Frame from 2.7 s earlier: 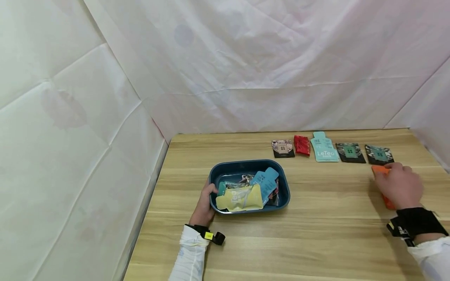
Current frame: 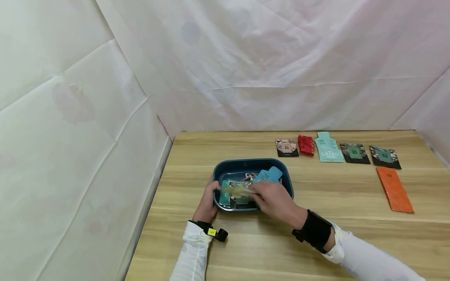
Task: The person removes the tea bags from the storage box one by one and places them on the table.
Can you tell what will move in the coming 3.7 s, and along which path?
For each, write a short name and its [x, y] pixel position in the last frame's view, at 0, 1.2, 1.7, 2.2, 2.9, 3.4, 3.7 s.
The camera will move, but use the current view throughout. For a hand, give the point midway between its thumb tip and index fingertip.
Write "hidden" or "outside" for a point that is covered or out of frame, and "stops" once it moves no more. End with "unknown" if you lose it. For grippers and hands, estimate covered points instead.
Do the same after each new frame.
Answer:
yellow bottle-shaped tea packet: [240, 190] [318, 166] [357, 171] [364, 180] [361, 183] stops
right hand: [249, 197] [325, 166] [370, 167] [376, 175] [372, 181] [346, 166] [321, 157]

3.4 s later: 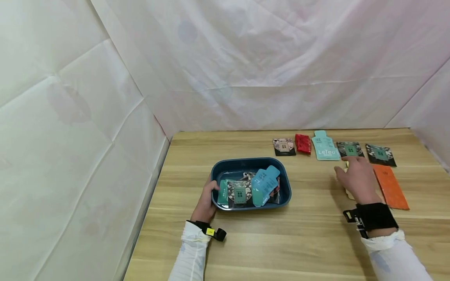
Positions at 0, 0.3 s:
right hand: [342, 165] [317, 156]

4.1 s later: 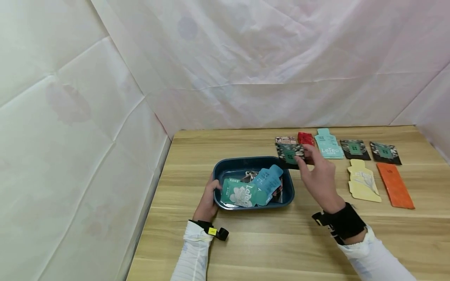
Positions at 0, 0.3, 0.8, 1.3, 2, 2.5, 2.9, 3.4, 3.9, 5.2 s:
black and green floral tea packet: [291, 155] [322, 157] [329, 172] [331, 173] [329, 172] [323, 168] [331, 172] stops
right hand: [301, 152] [331, 152] [334, 169] [338, 173] [337, 177] [323, 165] [291, 170] [263, 187] [253, 195] [246, 181]

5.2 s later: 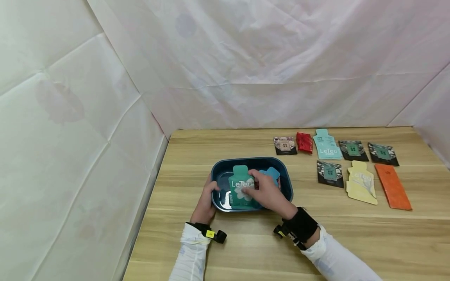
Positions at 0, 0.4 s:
green LeTea packet with white flower: [243, 188] [256, 173]
right hand: [244, 182] [261, 166]

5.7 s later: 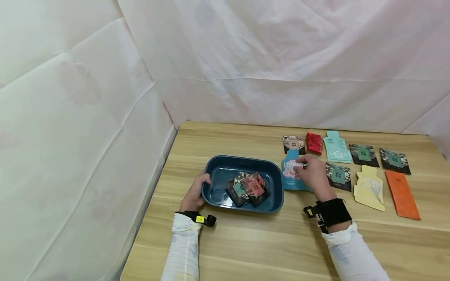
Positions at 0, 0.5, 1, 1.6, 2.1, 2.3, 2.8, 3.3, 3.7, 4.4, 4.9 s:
black and red floral tea packet: [255, 188] [255, 188] [255, 188] [251, 186] [253, 184] [256, 183] [261, 183] [329, 177] [413, 210] [415, 232] [416, 239]
right hand: [298, 164] [294, 171] [264, 170] [252, 182] [252, 179] [254, 177] [259, 178] [328, 173] [425, 205] [436, 231] [406, 197]

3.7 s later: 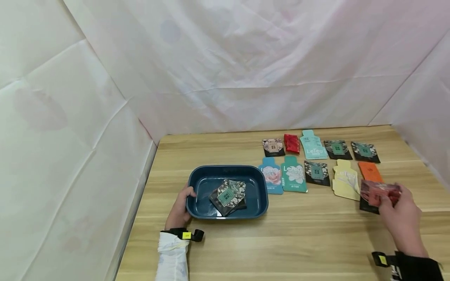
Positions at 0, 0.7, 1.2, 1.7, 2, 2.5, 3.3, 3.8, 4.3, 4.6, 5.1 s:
black and red floral tea packet: [379, 197] [385, 217] [380, 223] stops
black and green floral tea packet: [228, 196] [228, 196] [228, 196] [228, 196] [226, 196] [225, 196] [340, 199] [350, 211] [348, 213] [341, 214] [341, 214]
right hand: [394, 190] [407, 213] [378, 185] [258, 178] [235, 195] [227, 196] [350, 189] [365, 206] [361, 206] [338, 189] [245, 187]

